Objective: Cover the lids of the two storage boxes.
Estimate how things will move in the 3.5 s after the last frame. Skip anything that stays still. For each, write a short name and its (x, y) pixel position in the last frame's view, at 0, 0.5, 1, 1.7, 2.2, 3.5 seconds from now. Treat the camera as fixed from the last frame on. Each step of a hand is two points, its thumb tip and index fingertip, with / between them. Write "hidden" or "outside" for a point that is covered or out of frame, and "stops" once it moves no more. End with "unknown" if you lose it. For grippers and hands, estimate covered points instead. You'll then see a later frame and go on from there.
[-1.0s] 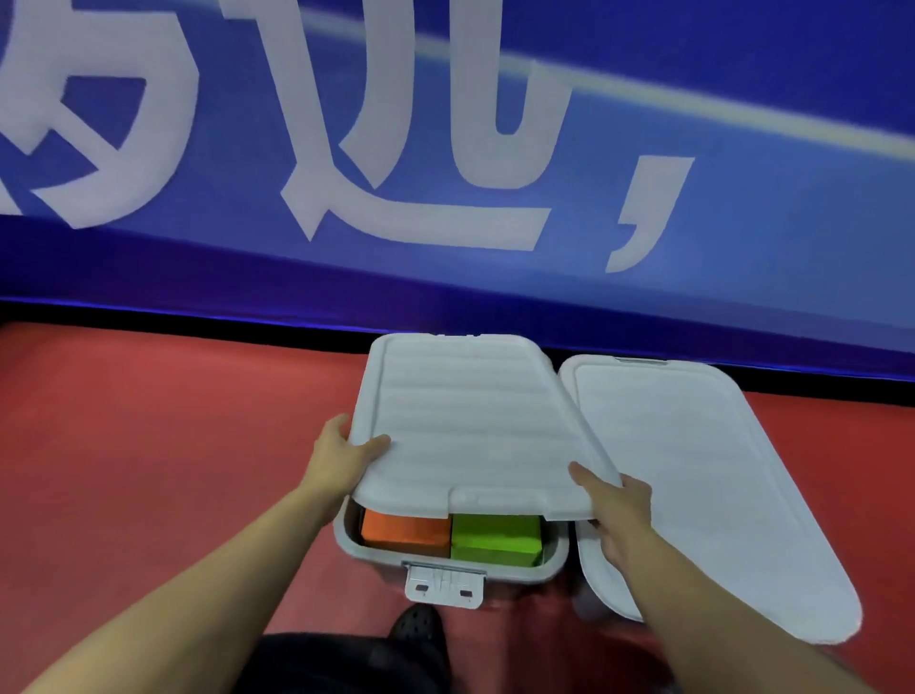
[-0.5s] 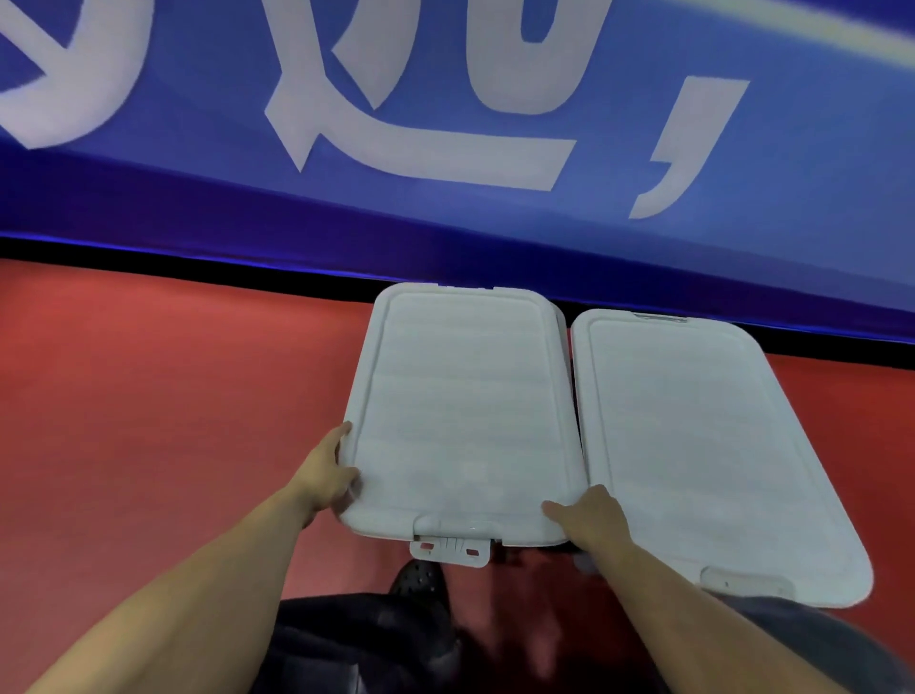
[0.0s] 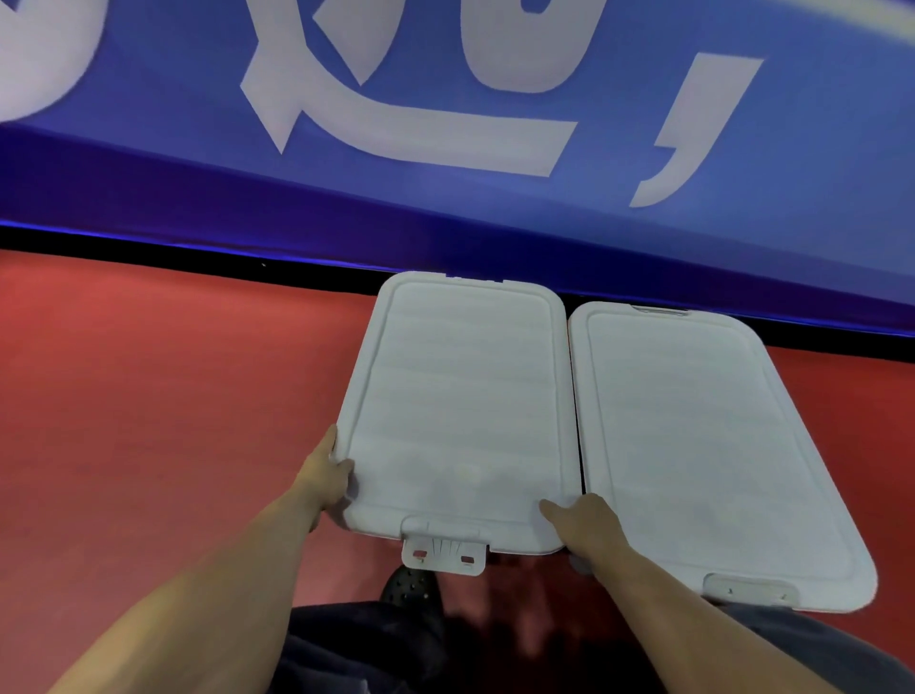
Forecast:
left hand: (347, 462)/(332, 426) (363, 463)/(331, 428) (439, 572)/(439, 471) (429, 542)/(429, 468) (432, 532)/(427, 467) (446, 337)/(421, 306)
right hand: (539, 503)/(563, 523) (538, 511)/(574, 508) (491, 536)/(505, 478) (486, 532)/(500, 483) (475, 537)/(500, 525) (464, 289)/(490, 279)

